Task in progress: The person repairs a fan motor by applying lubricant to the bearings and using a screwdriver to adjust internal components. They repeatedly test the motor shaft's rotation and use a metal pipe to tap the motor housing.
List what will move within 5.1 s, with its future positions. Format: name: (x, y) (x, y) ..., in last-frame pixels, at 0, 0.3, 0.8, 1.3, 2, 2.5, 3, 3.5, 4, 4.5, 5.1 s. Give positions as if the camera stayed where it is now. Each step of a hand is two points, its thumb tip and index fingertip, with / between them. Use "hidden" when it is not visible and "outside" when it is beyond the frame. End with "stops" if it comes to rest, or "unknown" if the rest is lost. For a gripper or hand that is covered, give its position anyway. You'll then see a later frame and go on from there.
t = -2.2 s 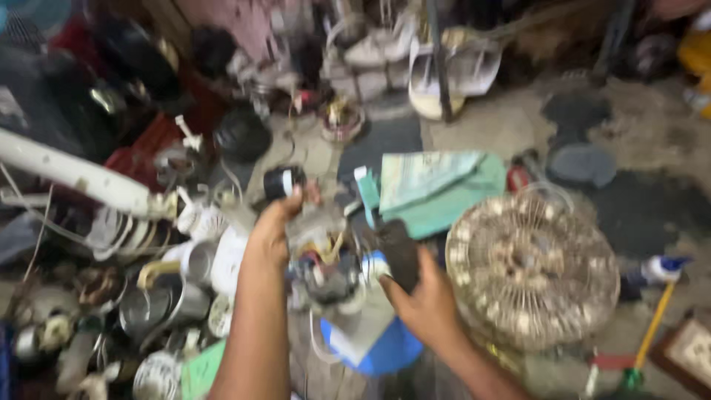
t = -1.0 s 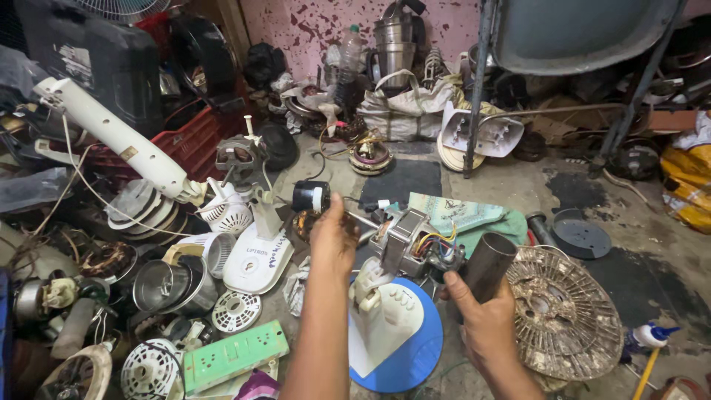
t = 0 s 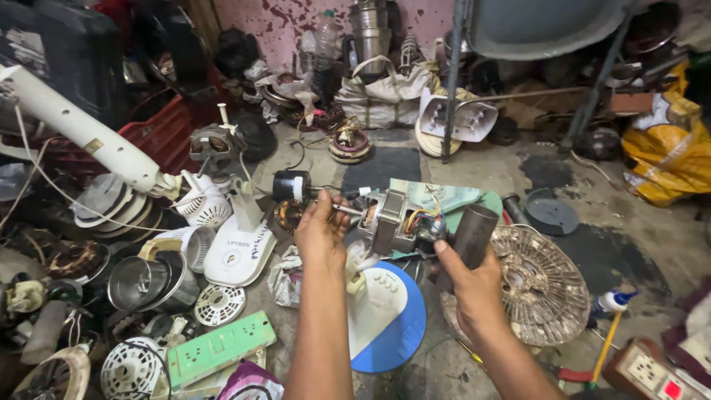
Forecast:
fan motor with shaft: (394, 222) (393, 215) (393, 216) (396, 224) (396, 219) (400, 217) (389, 234) (362, 227) (360, 227) (360, 228) (356, 224)
dark metal pipe: (469, 241) (460, 274) (440, 288) (426, 308) (468, 337) (451, 362) (449, 388) stops
left hand: (323, 192)/(326, 196) (316, 200)/(326, 198) (316, 197)/(331, 189) (325, 199)/(332, 191) (325, 201)/(328, 199) (330, 196)/(331, 198) (330, 202)/(330, 205) (382, 195)/(378, 188) (374, 197)/(377, 190) stops
right hand: (443, 247)/(452, 240) (441, 272)/(448, 264) (418, 300)/(429, 284) (409, 315)/(433, 291) (454, 344)/(461, 340) (436, 364)/(458, 353) (434, 245)/(422, 241) (428, 263)/(434, 241) (425, 233)/(417, 258) (424, 232)/(418, 258) (415, 228)/(421, 255)

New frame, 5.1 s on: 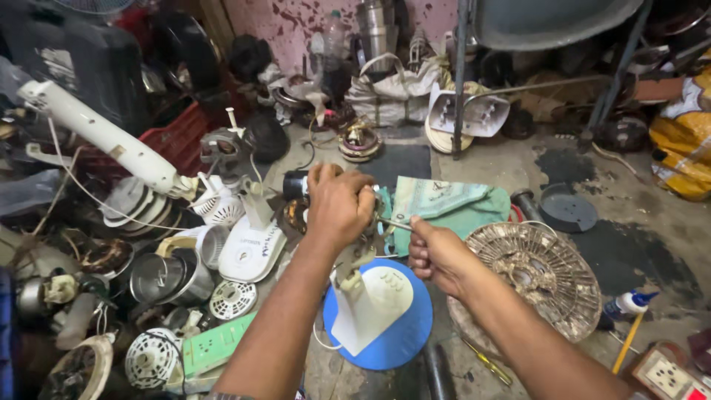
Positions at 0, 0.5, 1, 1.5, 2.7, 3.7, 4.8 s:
dark metal pipe: (439, 373) (439, 373) (439, 373) (439, 373) (432, 273) (446, 394) (446, 394)
left hand: (371, 188)/(376, 183) (369, 187)/(376, 184) (370, 189)/(376, 184) (369, 190)/(375, 184) (367, 191)/(353, 182) (383, 195)/(380, 186) (383, 191)/(376, 187)
right hand: (415, 220)/(421, 247) (415, 238)/(418, 233) (425, 233)/(424, 234) (428, 232)/(426, 236) (429, 276)/(436, 251) (422, 222)/(414, 248) (435, 216)/(419, 246)

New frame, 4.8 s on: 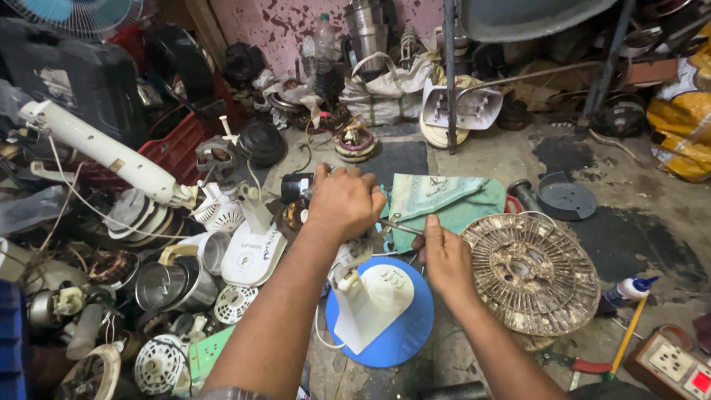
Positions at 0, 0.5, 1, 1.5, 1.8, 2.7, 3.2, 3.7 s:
fan motor with shaft: (353, 218) (350, 219) (351, 219) (352, 218) (353, 218) (353, 217) (345, 200) (356, 225)
left hand: (376, 192)/(369, 188) (376, 192)/(369, 190) (377, 192)/(368, 191) (376, 192)/(368, 191) (376, 193)/(369, 192) (378, 189)/(368, 188) (371, 175)/(337, 162) (367, 180)/(346, 191)
right hand: (430, 214)/(416, 246) (413, 238)/(416, 233) (448, 211)/(421, 247) (413, 235)/(412, 232) (421, 223)/(417, 241) (416, 224)/(418, 233) (483, 341)/(489, 339) (485, 340)/(483, 335)

